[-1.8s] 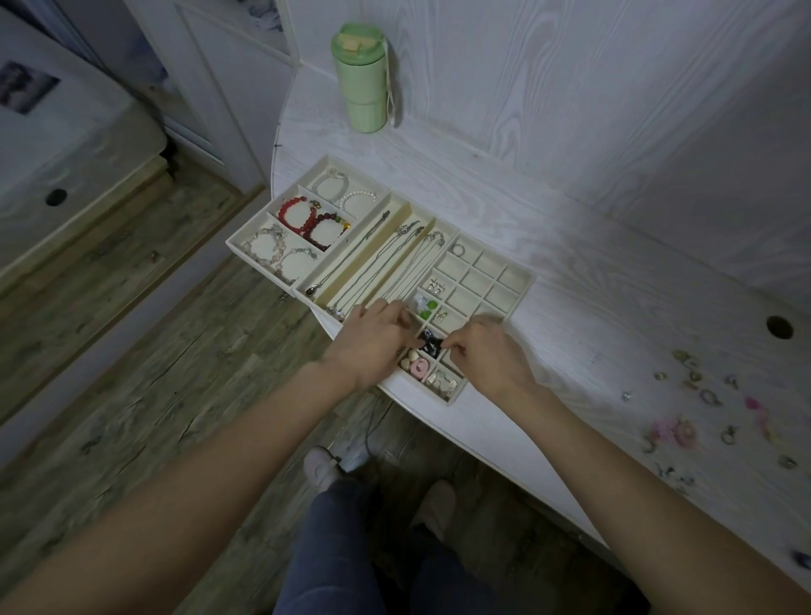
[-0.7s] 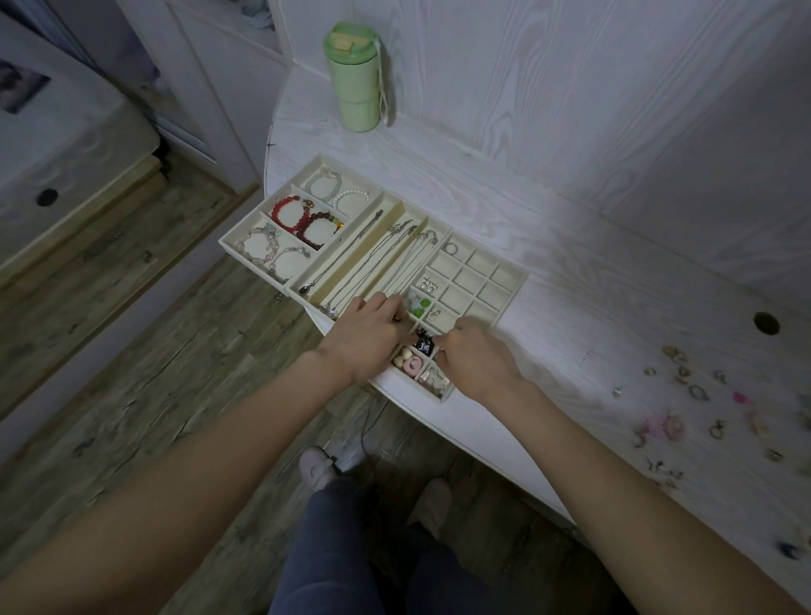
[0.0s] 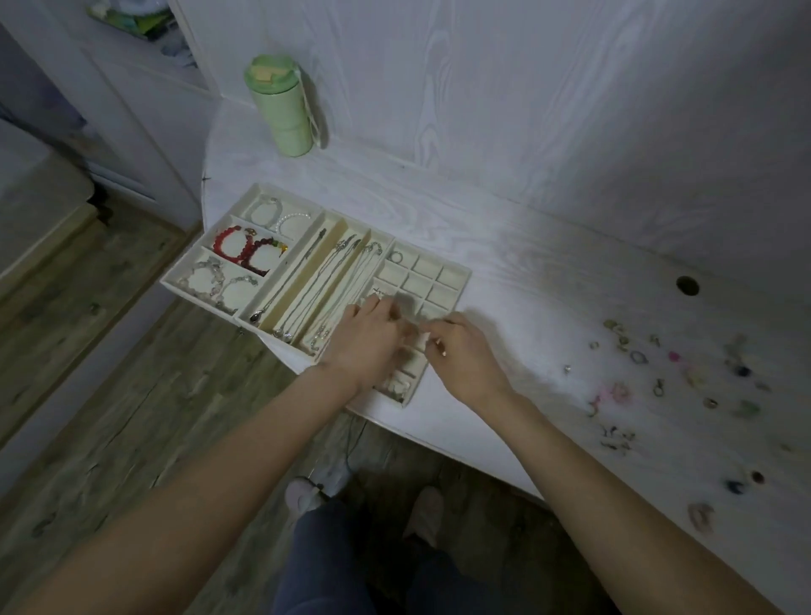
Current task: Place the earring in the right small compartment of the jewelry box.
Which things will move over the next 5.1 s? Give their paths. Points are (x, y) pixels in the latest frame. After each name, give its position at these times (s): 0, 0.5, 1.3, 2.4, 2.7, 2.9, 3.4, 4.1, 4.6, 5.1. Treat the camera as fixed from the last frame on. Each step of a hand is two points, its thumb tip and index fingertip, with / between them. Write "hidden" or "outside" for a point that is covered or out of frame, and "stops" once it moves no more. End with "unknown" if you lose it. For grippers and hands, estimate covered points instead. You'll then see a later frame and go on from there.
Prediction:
pink ring earring with cream bow: (617, 392) (617, 392) (647, 376) (712, 385) (602, 308) (522, 294) (388, 293) (402, 359) (404, 362) (406, 365)
pink ring earring with cream bow: (622, 394) (641, 393) (670, 391) (706, 443) (641, 354) (559, 329) (413, 299) (412, 357) hidden hidden
left hand: (392, 341)/(414, 316) (587, 359)/(590, 352) (650, 376)/(642, 369) (696, 370)/(704, 374) (580, 298)/(599, 296) (500, 288)/(518, 288) (397, 299)/(392, 292) (403, 362)/(405, 359) (397, 355)/(401, 351) (400, 356)/(405, 348)
right hand: (431, 337)/(415, 325) (625, 404)/(617, 382) (642, 391)/(656, 380) (677, 427)/(689, 447) (622, 346)/(654, 359) (552, 315)/(560, 301) (408, 295)/(419, 297) (414, 357)/(412, 358) (424, 351)/(416, 355) (426, 359)/(408, 364)

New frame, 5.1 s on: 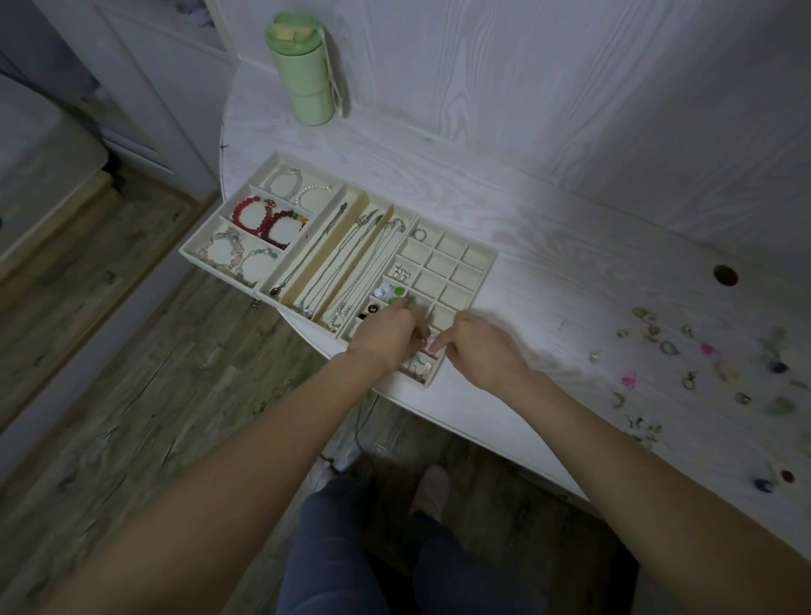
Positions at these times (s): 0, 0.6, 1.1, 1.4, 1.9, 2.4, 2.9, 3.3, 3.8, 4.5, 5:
pink ring earring with cream bow: hidden hidden hidden hidden hidden (462, 329) (448, 325) (437, 338) (434, 345) stops
left hand: (420, 337)/(424, 329) (421, 335)/(430, 334) (420, 338)/(424, 337) (420, 336)/(411, 344) (408, 334)/(403, 328) stops
right hand: (447, 341)/(427, 345) (449, 342)/(425, 345) (460, 338)/(427, 345) (464, 340)/(428, 344) (466, 341)/(427, 345) (463, 314)/(440, 305) (447, 324)/(439, 314) (438, 336)/(436, 331) (435, 341)/(429, 337) (440, 332)/(422, 331) (434, 332)/(419, 332)

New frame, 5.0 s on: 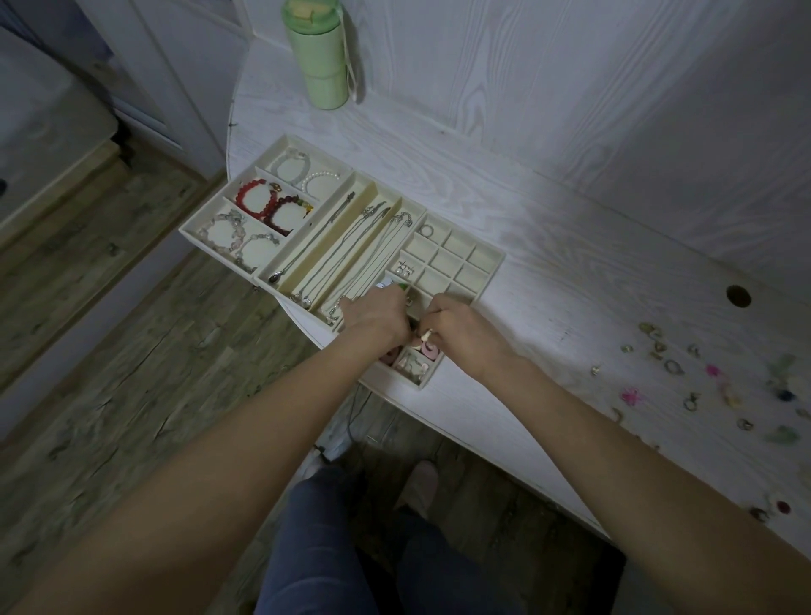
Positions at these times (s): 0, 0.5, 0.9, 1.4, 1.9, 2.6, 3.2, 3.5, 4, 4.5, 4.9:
left hand: (419, 338)/(400, 327) (417, 336)/(398, 323) (420, 343)/(399, 338) (426, 335)/(400, 333) (424, 334)/(400, 334) (424, 331)/(407, 331) (593, 336)/(587, 333) (649, 327)/(661, 316) (657, 324)/(673, 322) (649, 316)/(644, 315) (644, 312)/(640, 315)
right hand: (434, 333)/(418, 332) (440, 333)/(420, 321) (434, 342)/(427, 330) (437, 339)/(432, 327) (435, 339)/(442, 323) (448, 329)/(442, 329) (625, 358)/(618, 347) (685, 363)/(691, 346) (673, 344)/(667, 339) (673, 347)/(670, 343) (678, 340)/(674, 341)

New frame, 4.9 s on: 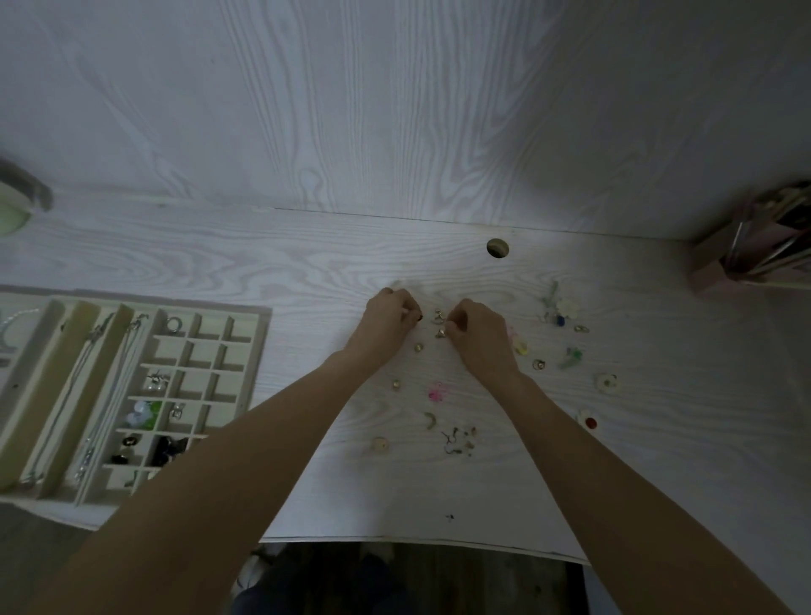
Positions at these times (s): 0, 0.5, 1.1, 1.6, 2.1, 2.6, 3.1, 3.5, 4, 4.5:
round black and gold earring: (418, 317) (396, 326) (310, 340) (118, 435) (48, 464) (48, 466) (101, 451) (96, 458) stops
small silver earring: (440, 334) (406, 343) (353, 359) hidden hidden hidden hidden hidden hidden hidden
small silver earring: (438, 317) (408, 334) (359, 361) hidden hidden hidden hidden hidden hidden hidden
left hand: (412, 309)/(413, 312) (391, 322)/(398, 329) (315, 335)/(322, 327) (127, 422)/(120, 404) (65, 449)/(45, 414) (66, 464)/(39, 443) (45, 474)/(74, 439) (55, 477)/(97, 436) (60, 471)/(99, 439) (71, 470)/(102, 440)
right hand: (451, 320)/(451, 321) (439, 336)/(434, 334) (353, 346)/(338, 347) (134, 415)/(140, 413) (73, 447)/(76, 450) (78, 447)/(83, 443) (135, 424)/(135, 434) (160, 435)/(144, 454) (146, 431)/(140, 440) (131, 438)/(138, 409)

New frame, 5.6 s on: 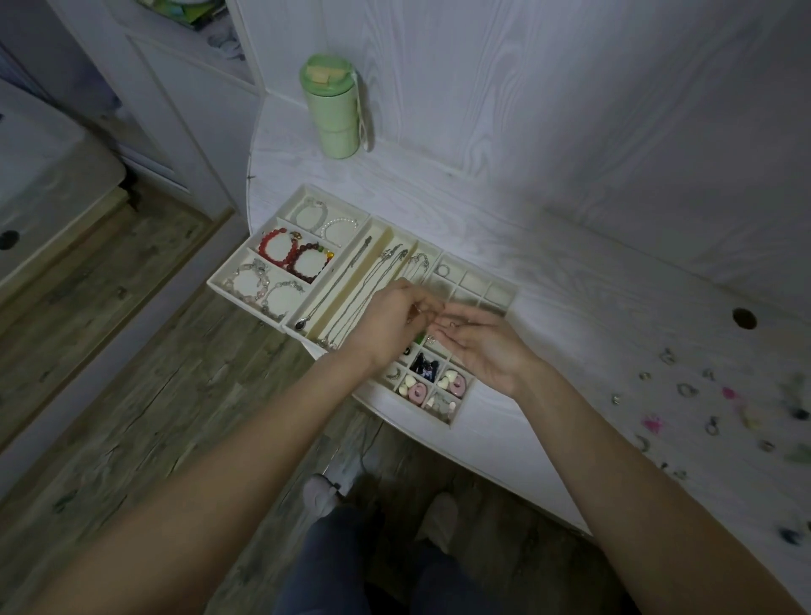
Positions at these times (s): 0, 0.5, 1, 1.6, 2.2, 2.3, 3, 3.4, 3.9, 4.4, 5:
small silver earring: (437, 323) (479, 330) (453, 304) (487, 316) (471, 338) (467, 337) (457, 341) (462, 349) stops
left hand: (431, 314)/(442, 306) (471, 327)/(479, 325) (449, 302)/(454, 299) (451, 308)/(462, 309) (385, 333)/(431, 298) (382, 332)/(427, 302) (385, 331)/(429, 295) (386, 334)/(429, 296) stops
right hand: (445, 336)/(431, 310) (486, 343)/(469, 297) (457, 320)/(443, 285) (485, 313)/(481, 310) (470, 337)/(469, 333) (467, 336)/(463, 330) (455, 341)/(457, 336) (467, 348)/(468, 344) (483, 348)/(466, 338) (478, 348)/(468, 352) (474, 343)/(467, 339)

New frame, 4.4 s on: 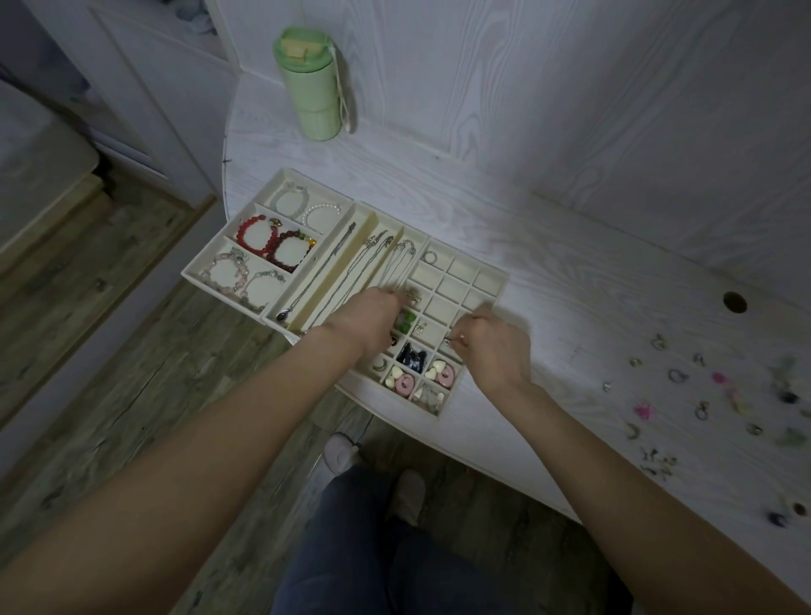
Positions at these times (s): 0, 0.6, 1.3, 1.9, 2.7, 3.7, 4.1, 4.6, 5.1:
left hand: (373, 323)/(414, 283) (375, 324)/(412, 286) (375, 323)/(411, 284) (376, 325)/(414, 290) (378, 327)/(414, 290) (383, 330)/(411, 300) (380, 327)/(407, 302) (383, 331)/(406, 305) (383, 334)/(415, 295)
right hand: (466, 337)/(456, 342) (462, 332)/(455, 328) (467, 335)/(461, 342) (475, 310)/(462, 320) (471, 337)/(471, 332) (467, 339)/(461, 341) (469, 338)/(463, 339) (478, 349)/(469, 367) (470, 340)/(475, 348)

